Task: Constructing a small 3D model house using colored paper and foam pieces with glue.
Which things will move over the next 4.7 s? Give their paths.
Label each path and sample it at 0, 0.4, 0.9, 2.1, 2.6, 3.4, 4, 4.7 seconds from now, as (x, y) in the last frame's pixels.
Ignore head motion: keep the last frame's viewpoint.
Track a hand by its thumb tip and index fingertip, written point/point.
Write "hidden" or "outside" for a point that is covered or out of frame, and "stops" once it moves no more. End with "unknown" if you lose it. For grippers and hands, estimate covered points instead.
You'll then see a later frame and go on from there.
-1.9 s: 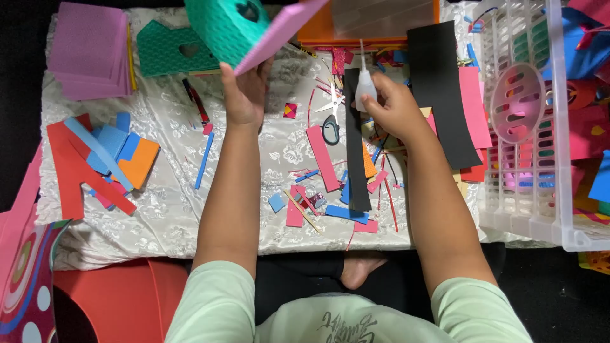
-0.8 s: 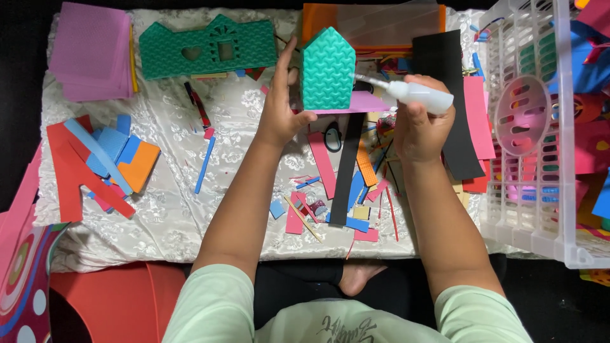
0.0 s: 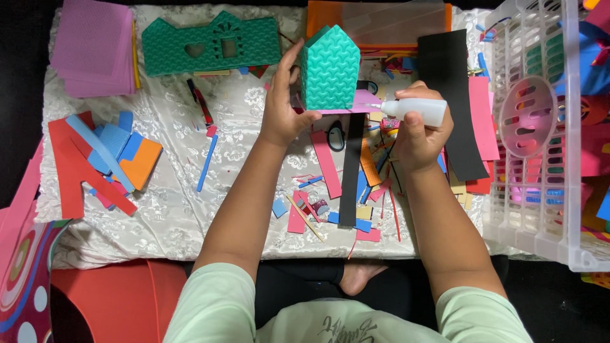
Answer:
left hand: (322, 120)/(301, 45) (324, 119)/(302, 45) (324, 118)/(302, 45) (324, 120)/(304, 46) (324, 118)/(302, 47) (322, 119)/(302, 47) (314, 114)/(297, 44) (306, 107)/(289, 43)

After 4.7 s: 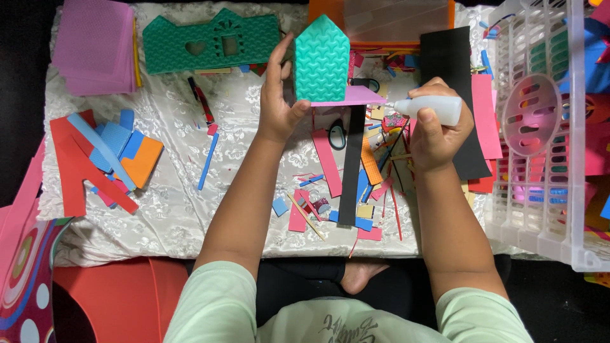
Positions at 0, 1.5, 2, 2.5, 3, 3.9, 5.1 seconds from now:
teal foam house on pink base: (324, 67) (325, 67) (320, 66) (320, 65) (329, 70) (261, 44) (258, 39)
white glue bottle: (432, 109) (427, 110) (442, 109) (457, 107) (422, 113) (419, 71) (405, 82)
left hand: (307, 104)/(290, 38) (312, 105)/(292, 38) (303, 103)/(286, 39) (304, 101)/(285, 37) (319, 109)/(295, 41) (218, 77)/(242, 47) (219, 73)/(246, 43)
right hand: (422, 112)/(414, 96) (416, 114)/(408, 98) (432, 110)/(425, 94) (449, 110)/(441, 94) (411, 116)/(403, 100) (418, 75)/(433, 71) (397, 87)/(406, 71)

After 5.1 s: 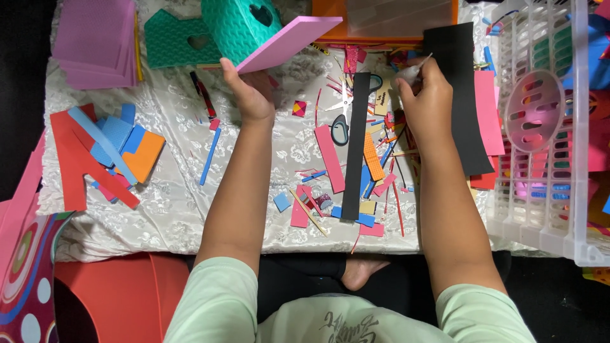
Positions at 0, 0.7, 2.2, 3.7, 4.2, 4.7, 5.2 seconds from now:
teal foam house on pink base: (259, 33) (258, 33) (330, 99) (332, 94) (332, 95) (332, 91) (331, 89)
pink and green checkered strip with plain pink back: hidden hidden (392, 166) (369, 157) (369, 159) (367, 154) (366, 151)
left hand: (220, 67)/(247, 37) (219, 66)/(247, 39) (288, 104)/(322, 57) (303, 95)/(326, 61) stops
right hand: (400, 83)/(409, 67) (386, 95)/(399, 89) (372, 147)/(380, 137) (347, 144)/(344, 133) (346, 141)/(344, 132) (346, 140)/(336, 124) (347, 137)/(334, 123)

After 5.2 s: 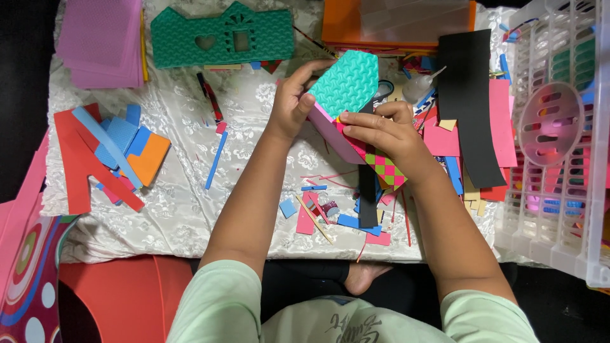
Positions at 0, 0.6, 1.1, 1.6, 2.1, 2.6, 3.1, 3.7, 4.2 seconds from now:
teal foam house on pink base: (341, 96) (341, 95) (341, 94) (340, 94) (341, 95) (341, 95) (305, 46) (357, 69) (374, 60)
pink and green checkered strip with plain pink back: (375, 159) (374, 155) (372, 155) (356, 133) (353, 134) (355, 132) (318, 64) (320, 112) (324, 104)
left hand: (314, 99)/(333, 65) (314, 97)/(332, 65) (316, 92)/(332, 55) (316, 92)/(331, 56) (317, 91)/(331, 56) (318, 89)/(330, 55) (258, 55)/(298, 44) (294, 82)/(296, 26) (316, 101)/(311, 66)
right hand: (356, 144)/(343, 130) (356, 142)/(343, 132) (366, 135)/(346, 132) (364, 153)/(350, 132) (360, 155)/(345, 132) (361, 151)/(342, 125) (408, 131)/(386, 79) (382, 109)/(376, 92) (381, 101)/(391, 86)

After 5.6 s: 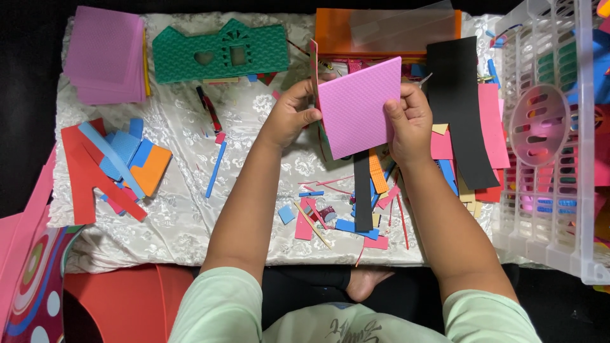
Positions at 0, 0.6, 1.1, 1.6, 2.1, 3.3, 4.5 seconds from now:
teal foam house on pink base: (359, 107) (360, 107) (360, 107) (359, 109) (359, 111) (349, 115) (332, 94)
pink and green checkered strip with plain pink back: (315, 81) (309, 84) (310, 83) (310, 84) (308, 86) (303, 89) (310, 115)
left hand: (325, 117)/(330, 94) (321, 113)/(317, 105) (323, 114)/(318, 105) (323, 113)/(318, 102) (318, 114)/(314, 107) (302, 114)/(319, 101) (310, 119)/(306, 116)
right hand: (390, 98)/(390, 95) (392, 98)/(391, 96) (392, 98)/(390, 95) (391, 100)/(391, 97) (388, 103)/(389, 99) (377, 113)/(379, 107) (360, 106)/(361, 102)

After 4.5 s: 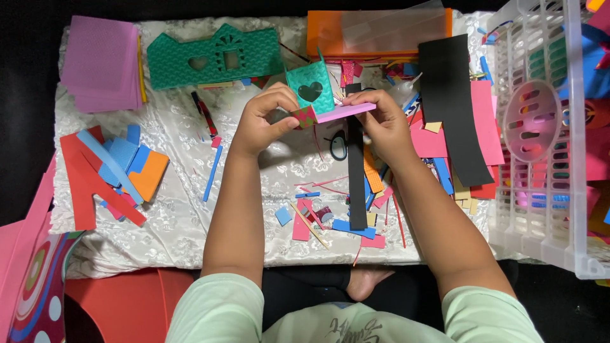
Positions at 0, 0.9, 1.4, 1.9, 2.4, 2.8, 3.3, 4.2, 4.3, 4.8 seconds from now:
teal foam house on pink base: (322, 97) (352, 71) (351, 71) (349, 70) (342, 91) (314, 110) (314, 116) (316, 114) (319, 118) (300, 64)
pink and green checkered strip with plain pink back: (301, 117) (299, 93) (298, 89) (290, 90) (220, 63) (230, 55) (239, 58) (270, 85) (270, 85) hidden
left hand: (301, 122)/(298, 118) (310, 119)/(305, 80) (304, 109)/(305, 78) (293, 98)/(297, 92) (208, 65)/(219, 76) (214, 70)/(229, 66) (218, 74)/(232, 75) (192, 73)/(207, 58) (192, 74)/(210, 60) (260, 86)/(276, 71)
right hand: (351, 108)/(351, 104) (362, 114)/(356, 117) (352, 123)/(344, 125) (358, 113)/(353, 113) (355, 132)/(366, 117) (333, 148)/(329, 142) (347, 126)/(350, 125) (335, 121)/(339, 87) (340, 117)/(349, 100) (329, 81)/(343, 61)

